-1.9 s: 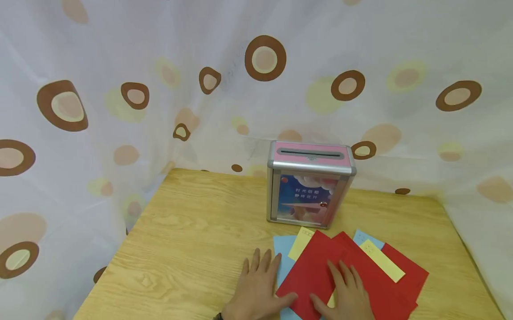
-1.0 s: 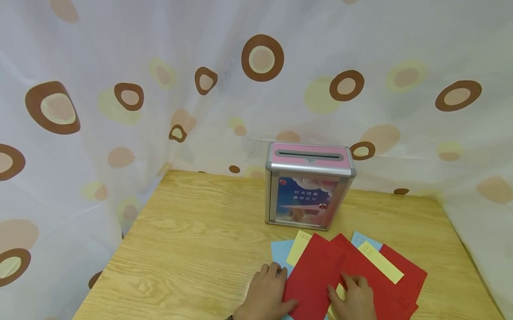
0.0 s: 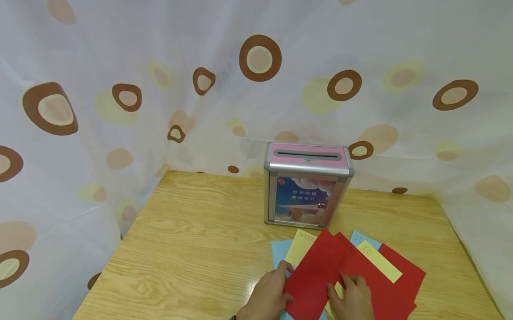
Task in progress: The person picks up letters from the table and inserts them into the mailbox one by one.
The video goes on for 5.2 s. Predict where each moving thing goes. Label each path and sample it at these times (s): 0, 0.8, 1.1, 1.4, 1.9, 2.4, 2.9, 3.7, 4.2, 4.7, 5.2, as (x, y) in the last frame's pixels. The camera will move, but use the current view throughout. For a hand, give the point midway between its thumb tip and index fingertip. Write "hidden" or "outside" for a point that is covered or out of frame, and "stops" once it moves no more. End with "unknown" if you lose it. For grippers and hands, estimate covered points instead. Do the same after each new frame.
red envelope: (316, 276) (314, 266) (308, 259) (304, 247) (305, 229) (310, 209) (320, 187) (323, 163) stops
left hand: (298, 279) (296, 279) (299, 270) (296, 255) (295, 237) (297, 220) (303, 197) (306, 161) stops
right hand: (337, 276) (339, 245) (328, 239) (324, 231) (328, 214) (338, 199) (366, 174) (383, 159) (367, 162) (362, 166) (361, 163)

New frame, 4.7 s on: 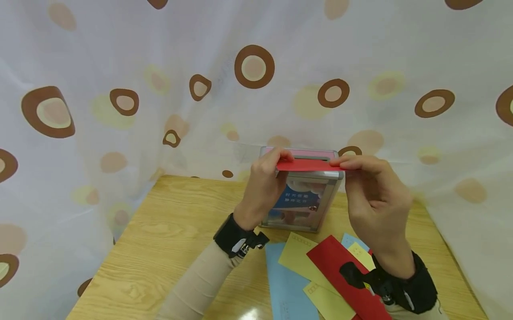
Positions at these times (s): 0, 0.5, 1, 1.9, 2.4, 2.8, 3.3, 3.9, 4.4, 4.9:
left hand: (295, 161) (296, 160) (295, 158) (294, 166) (299, 178) (303, 183) (300, 185) (298, 189) stops
right hand: (348, 166) (348, 163) (346, 163) (346, 169) (342, 175) (342, 175) (337, 185) (333, 188) stops

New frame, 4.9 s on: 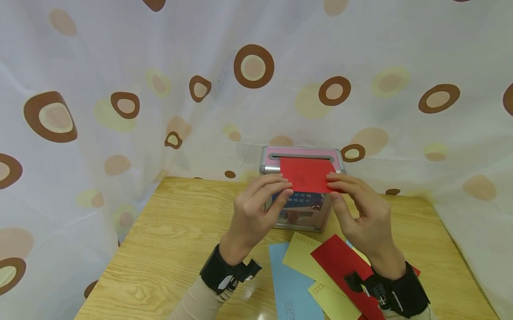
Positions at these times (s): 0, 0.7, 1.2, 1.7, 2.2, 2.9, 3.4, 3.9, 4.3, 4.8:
left hand: (297, 189) (297, 190) (296, 191) (293, 189) (291, 187) (289, 188) (287, 187) stops

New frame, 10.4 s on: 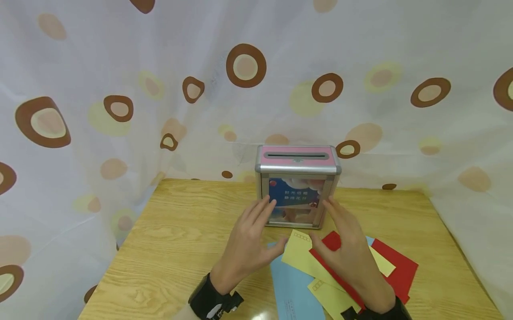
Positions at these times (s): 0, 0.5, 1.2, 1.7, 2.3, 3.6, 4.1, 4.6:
red envelope: (341, 276) (341, 276) (341, 276) (341, 276) (347, 269) (313, 270) (318, 266) (320, 265)
left hand: (286, 217) (280, 246) (269, 256) (273, 257) (277, 258) (278, 255) (281, 261) (288, 261)
right hand: (321, 217) (328, 244) (344, 268) (346, 269) (345, 276) (323, 282) (324, 279) (318, 272)

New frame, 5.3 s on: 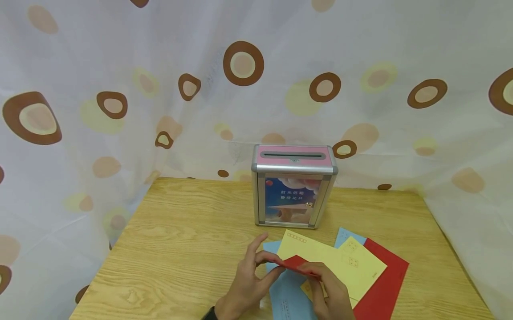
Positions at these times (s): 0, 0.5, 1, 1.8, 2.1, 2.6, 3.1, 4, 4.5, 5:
red envelope: (300, 267) (293, 279) (296, 277) (297, 280) (298, 278) (294, 277) (294, 273) (291, 253) (297, 232) (295, 216)
left hand: (281, 248) (291, 262) (288, 260) (290, 271) (289, 272) (287, 271) (289, 267) (290, 238) (296, 216) (292, 199)
right hand: (308, 268) (309, 269) (309, 267) (311, 270) (313, 268) (311, 269) (313, 269) (319, 260) (327, 245) (327, 238)

